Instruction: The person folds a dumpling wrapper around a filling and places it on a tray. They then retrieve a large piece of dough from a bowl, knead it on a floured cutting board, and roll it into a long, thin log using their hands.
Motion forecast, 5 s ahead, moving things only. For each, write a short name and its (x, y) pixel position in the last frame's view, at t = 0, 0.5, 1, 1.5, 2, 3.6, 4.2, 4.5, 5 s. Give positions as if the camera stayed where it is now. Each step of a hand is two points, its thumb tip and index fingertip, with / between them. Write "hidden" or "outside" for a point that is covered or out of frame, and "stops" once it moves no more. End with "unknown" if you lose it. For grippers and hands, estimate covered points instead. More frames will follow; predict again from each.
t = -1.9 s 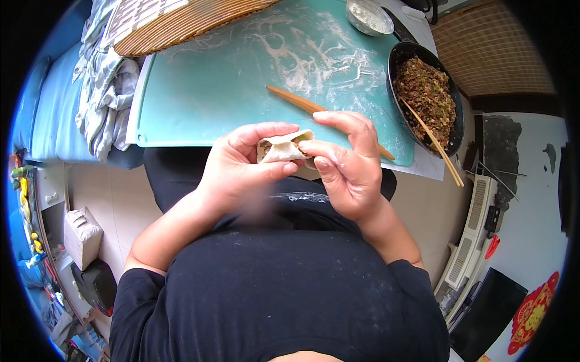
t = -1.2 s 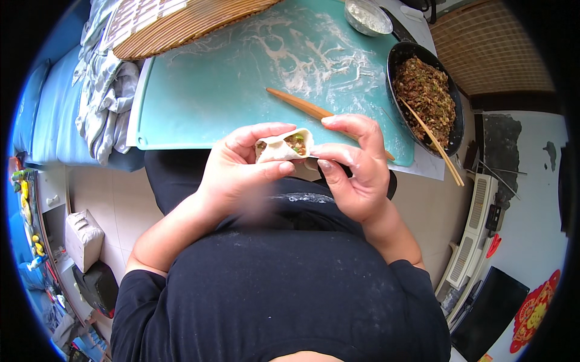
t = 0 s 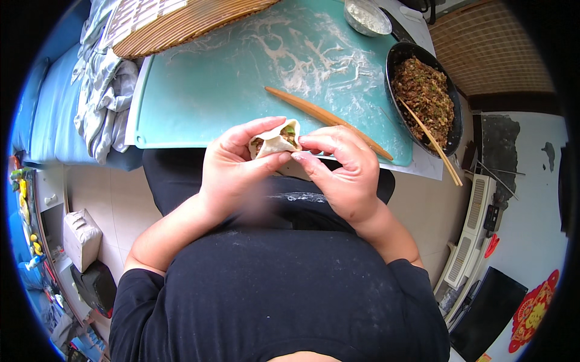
dumpling: (275, 141) (276, 144) (277, 147) (275, 148) (278, 150) (279, 157) (275, 163) (284, 158) (283, 160)
left hand: (285, 159)/(282, 118) (287, 163)/(282, 123) (288, 165)/(280, 128) (286, 162)/(282, 128) (290, 163)/(284, 128) (291, 168)/(282, 109) (289, 173)/(285, 108) (299, 177)/(307, 154) (302, 172)/(311, 154)
right hand: (300, 158)/(305, 144) (301, 156)/(309, 134) (295, 158)/(296, 134) (296, 154)/(296, 140) (292, 156)/(295, 126) (288, 167)/(282, 135) (291, 165)/(283, 152) (297, 159)/(295, 149) (292, 168)/(279, 145)

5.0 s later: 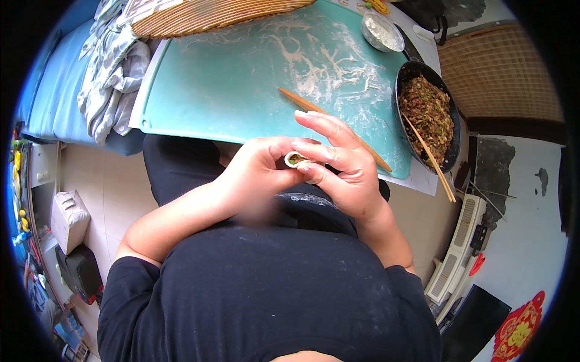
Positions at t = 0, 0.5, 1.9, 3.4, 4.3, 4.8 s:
dumpling: (296, 160) (293, 161) (304, 157) (295, 147) (291, 143) (289, 142)
left hand: (313, 173)/(322, 157) (310, 173)/(317, 156) (311, 166)/(317, 164) (293, 144)/(298, 133) (296, 147)/(291, 130) (296, 146)/(291, 125)
right hand: (304, 168)/(295, 145) (305, 166)/(296, 149) (305, 145)/(296, 134) (309, 145)/(315, 155) (311, 146)/(313, 156) (309, 152)/(313, 163)

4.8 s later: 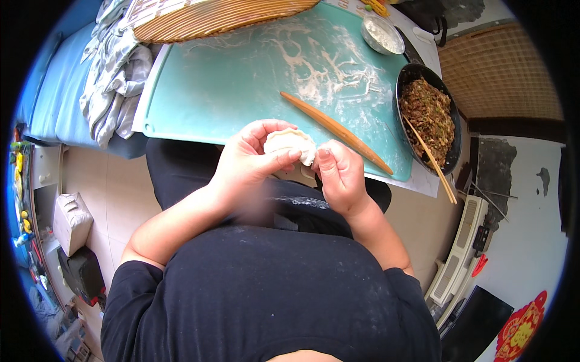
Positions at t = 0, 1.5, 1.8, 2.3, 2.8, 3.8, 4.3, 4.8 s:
dumpling: (291, 146) (316, 146) (313, 148) (310, 156) (308, 154) (300, 170) stops
left hand: (297, 151)/(293, 129) (292, 156)/(296, 144) (291, 157)/(289, 147) (290, 160)/(300, 149) stops
right hand: (311, 156)/(315, 166) (313, 153)/(302, 133) (314, 153)/(300, 134) (311, 155)/(294, 143) (314, 149)/(298, 141) (305, 153)/(291, 153) (306, 154)/(292, 151) (306, 156)/(292, 157)

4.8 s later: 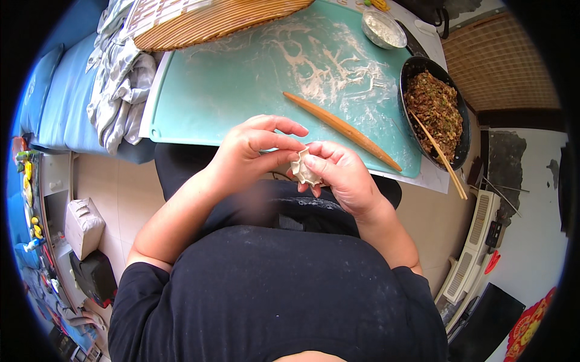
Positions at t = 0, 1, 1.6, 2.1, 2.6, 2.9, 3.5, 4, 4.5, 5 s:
dumpling: (305, 168) (273, 95) outside outside stops
wooden rolling pin: (343, 128) (338, 123) (345, 132) (347, 132) (339, 136) (349, 129) (361, 120) (386, 111) stops
round bamboo tray: (216, 14) (216, 14) (216, 14) (216, 14) (216, 14) (224, 3) outside (126, 25) (106, 58) (117, 58)
left hand: (292, 159)/(299, 148) (277, 93)/(279, 85) outside outside (199, 49)/(212, 47) (195, 37)/(202, 32) (152, 46)/(163, 29) (61, 100)/(69, 78) (61, 143)/(64, 124) (66, 135)/(73, 114)
right hand: (309, 156)/(295, 157) (339, 118)/(342, 109) (345, 127)/(348, 119) (346, 127)/(348, 119) (344, 148)/(350, 130) (357, 146)/(361, 131) (367, 135)/(373, 122) (326, 64)/(328, 47) (239, 24)/(222, 3) (233, 16)/(227, 10)

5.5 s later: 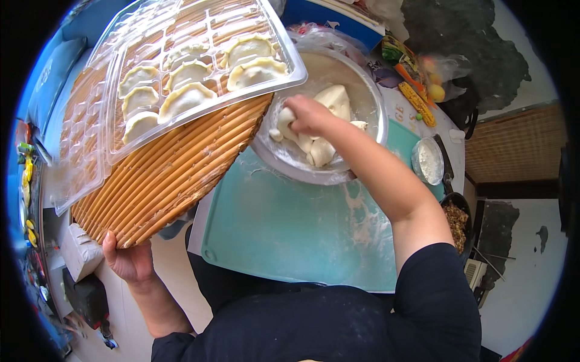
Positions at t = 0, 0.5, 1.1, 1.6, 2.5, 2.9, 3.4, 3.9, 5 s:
round bamboo tray: (159, 131) (162, 112) (199, 98) (302, 71) (313, 94) (320, 93) (317, 95) (314, 104) (318, 113)
large steel bowl: (319, 118) (322, 200) (340, 230) (340, 240) stops
large piece of dough: (292, 127) (302, 214) (320, 237) (314, 233) (312, 229) (312, 231) (321, 232) (360, 235) (333, 254)
left hand: (106, 239)/(107, 204) (130, 211)/(130, 180) (195, 203)/(194, 166) (254, 150)/(262, 120) (278, 136)/(290, 127) (294, 144)/(301, 130) (296, 140)/(299, 131) stops
right hand: (295, 124)/(286, 109) (309, 212)/(298, 206) (326, 235)/(315, 231) (321, 233)/(308, 227) (317, 230)/(306, 224) (317, 230)/(306, 225) (320, 231)/(314, 228) (364, 236)/(379, 234) (348, 232)/(335, 219)

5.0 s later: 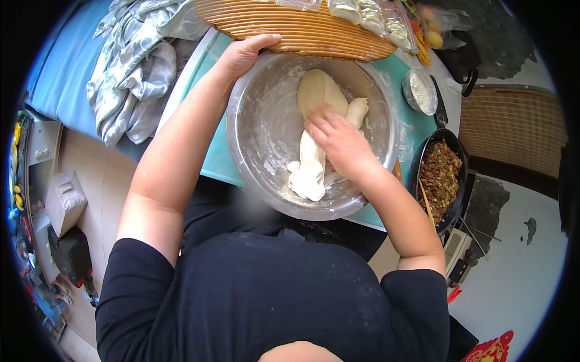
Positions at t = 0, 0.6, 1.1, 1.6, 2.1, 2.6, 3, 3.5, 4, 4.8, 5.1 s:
round bamboo tray: (299, 20) (303, 21) (307, 29) (301, 36) (300, 28) (302, 25) (304, 20) outside (293, 12) (266, 27) outside
large steel bowl: (311, 136) (311, 136) (311, 136) (311, 136) (311, 136) (311, 136) (311, 136) (314, 147) (317, 157) (317, 157) (319, 150)
large piece of dough: (310, 167) (291, 164) (482, 168) (400, 172) (400, 172) (400, 172) (398, 162) (398, 176) stops
small dough scrap: (282, 125) (282, 125) (282, 125) (282, 125) (282, 125) (365, 120) hidden hidden hidden hidden hidden
left hand: (275, 36)/(279, 31) (274, 46)/(279, 39) (271, 48)/(276, 43) (274, 47)/(278, 42) (274, 46)/(279, 41) (269, 49)/(275, 41) (266, 46)/(273, 41) (253, 29)/(267, 14) (197, 53)/(221, 28) (156, 109)/(178, 64) (89, 100)/(120, 49)
right hand: (328, 141)/(312, 124) (310, 162)/(297, 141) (496, 149)/(488, 121) (386, 171)/(395, 149) (309, 178)/(310, 175) (364, 132)/(365, 126) (386, 173)/(386, 165) (347, 197)/(336, 188) (328, 179)/(344, 143) (373, 183)/(392, 172) (339, 197)/(329, 187)

